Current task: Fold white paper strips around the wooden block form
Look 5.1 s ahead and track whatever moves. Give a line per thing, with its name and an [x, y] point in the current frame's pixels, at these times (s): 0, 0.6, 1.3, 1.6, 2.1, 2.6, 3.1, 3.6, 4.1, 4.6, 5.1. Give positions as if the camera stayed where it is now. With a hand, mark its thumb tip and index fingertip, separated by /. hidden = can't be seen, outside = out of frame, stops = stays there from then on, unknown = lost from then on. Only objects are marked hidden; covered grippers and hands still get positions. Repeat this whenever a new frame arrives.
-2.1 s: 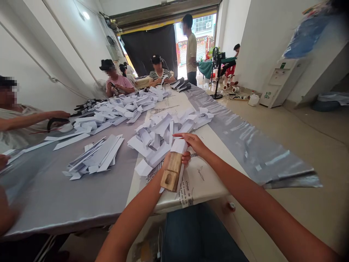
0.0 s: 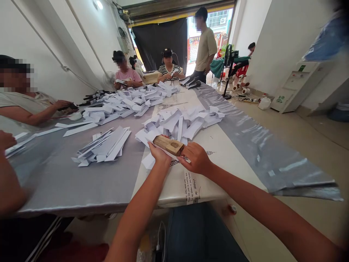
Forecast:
wooden block form: [168, 146] [171, 149] [183, 160] [174, 147] [171, 143] [199, 119] [196, 119] [196, 120] [193, 121] [194, 120] [239, 105]
white paper strip: [166, 153] [160, 136] [178, 138] [161, 135] [152, 127] [158, 114] hidden hidden hidden hidden hidden
white paper strip: hidden hidden hidden hidden hidden hidden hidden hidden [120, 141] [99, 125] [186, 138]
white paper strip: hidden hidden hidden hidden hidden hidden hidden hidden hidden [112, 127] [200, 145]
left hand: [149, 142]/[161, 137] [154, 137]/[165, 134] [173, 137]/[183, 137] [151, 133]/[167, 132] [137, 122]/[154, 118] [138, 106]/[150, 102] [137, 133]/[139, 129] [121, 154]/[121, 153] [121, 151]/[118, 153] [104, 143]/[103, 142] [187, 153]/[187, 155]
right hand: [177, 160]/[182, 159] [183, 160]/[188, 161] [187, 148]/[178, 145] [178, 163]/[177, 143] [180, 159]/[177, 140] [199, 133]/[199, 128] [197, 133]/[196, 130] [198, 133]/[196, 131] [197, 134]/[195, 133] [198, 133]/[196, 132] [232, 120]/[226, 118]

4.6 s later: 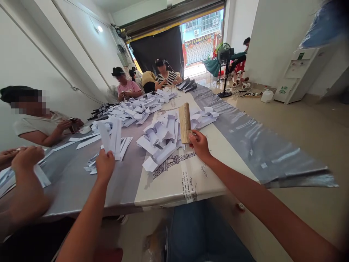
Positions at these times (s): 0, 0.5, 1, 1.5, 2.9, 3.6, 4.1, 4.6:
wooden block form: [185, 123] [222, 106] [202, 114] [179, 128] [191, 119] [186, 125] [183, 128] [172, 132]
white paper strip: [105, 136] [179, 140] [164, 131] [166, 130] [178, 127] [174, 116] [165, 117] [161, 113]
white paper strip: [116, 137] [192, 146] [193, 162] stops
left hand: [110, 152]/[109, 151] [181, 154]/[182, 155] [172, 136]/[172, 138] [169, 142]/[172, 145] [188, 147]/[186, 144] [176, 141]/[179, 140] [177, 144]/[179, 143] [174, 140]/[182, 137]
right hand: [189, 135]/[188, 134] [217, 120]/[214, 118] [195, 129]/[196, 125] [180, 144]/[180, 135] [188, 135]/[188, 128] [184, 140]/[181, 135] [180, 142]/[178, 137] [178, 145]/[179, 133]

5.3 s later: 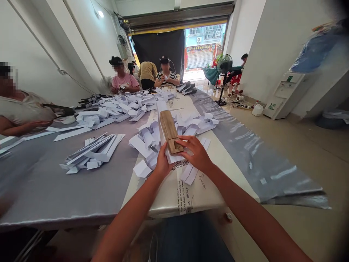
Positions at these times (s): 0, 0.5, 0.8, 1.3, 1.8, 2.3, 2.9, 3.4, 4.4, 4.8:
white paper strip: [162, 124] [163, 127] [163, 128] [176, 158] [176, 157] [177, 157] [177, 158] [177, 158] [173, 157] [174, 158]
left hand: [168, 142]/[175, 139] [167, 142]/[177, 139] [167, 142]/[177, 140] [173, 143]/[179, 140] [169, 142]/[177, 139] [171, 143]/[180, 140] [174, 146]/[177, 141] [174, 146]/[177, 141] [169, 144]/[174, 139] [172, 146]/[177, 140]
right hand: [180, 152]/[175, 141] [179, 152]/[176, 148] [179, 152]/[175, 148] [179, 154]/[176, 146] [181, 158]/[175, 140] [179, 158]/[175, 144] [182, 152]/[177, 149] [182, 153]/[177, 149] [179, 152]/[178, 140] [180, 149]/[179, 140]

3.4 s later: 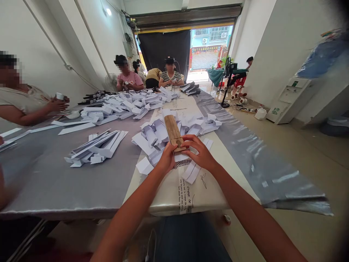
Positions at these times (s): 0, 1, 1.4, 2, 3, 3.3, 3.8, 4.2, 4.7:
wooden block form: [174, 134] [173, 135] [173, 135] [174, 138] [171, 134] [177, 132] [187, 133] stops
white paper strip: [181, 156] [177, 155] [178, 156] [180, 154] [178, 154] [176, 155] [181, 142] [181, 141] [186, 148]
left hand: [178, 144]/[180, 140] [173, 142]/[177, 138] [176, 144]/[181, 138] [175, 141]/[180, 137] [178, 143]/[183, 142] [178, 143]/[182, 144] [181, 146]/[180, 138] [180, 146]/[181, 142] [182, 152]/[186, 145]
right hand: [185, 151]/[181, 147] [182, 151]/[182, 139] [183, 148]/[183, 139] [190, 146]/[186, 139] [188, 148]/[184, 145] [184, 152]/[182, 149] [184, 149]/[189, 142] [185, 149]/[190, 142] [188, 147]/[192, 141]

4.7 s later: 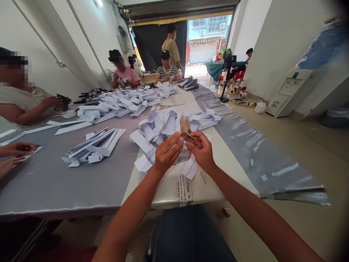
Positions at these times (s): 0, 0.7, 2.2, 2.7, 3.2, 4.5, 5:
wooden block form: [186, 129] [186, 130] [196, 149] [191, 159] [187, 161] [182, 165] [176, 164]
white paper strip: [184, 144] [179, 143] [210, 119] [194, 126] [196, 137] [188, 139] [186, 149]
left hand: [180, 149]/[184, 141] [176, 144]/[178, 132] [195, 160]/[197, 141] [197, 152]/[196, 151] [194, 153]/[194, 153] [184, 143]/[194, 153] [178, 141]/[190, 152]
right hand: [186, 143]/[190, 137] [183, 146]/[188, 139] [208, 123]/[201, 124] [191, 131]/[191, 136] [194, 138]/[188, 133] [199, 135]/[190, 126] [191, 135]/[184, 135]

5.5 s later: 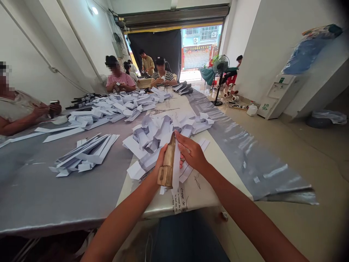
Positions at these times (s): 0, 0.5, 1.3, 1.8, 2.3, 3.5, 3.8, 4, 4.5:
wooden block form: [167, 162] [163, 167] [163, 172] [160, 172] [165, 173] [180, 165] [184, 162] [186, 156] [181, 160]
white paper strip: [177, 160] [171, 168] [171, 175] [171, 169] [174, 170] [168, 143] [170, 140] [180, 161] [175, 163]
left hand: [167, 144]/[180, 153] [173, 149]/[182, 164] [178, 155]/[184, 172] [175, 152]/[178, 172] [174, 149]/[180, 170] [171, 146]/[179, 147] [173, 145]/[181, 144] [166, 143]/[170, 135] [162, 143]/[166, 139]
right hand: [180, 146]/[174, 134] [184, 147]/[182, 138] [192, 155]/[184, 156] [189, 154]/[183, 157] [183, 145]/[192, 151] [176, 149]/[176, 136] [177, 148]/[174, 140] [180, 145]/[176, 153] [175, 147]/[171, 152]

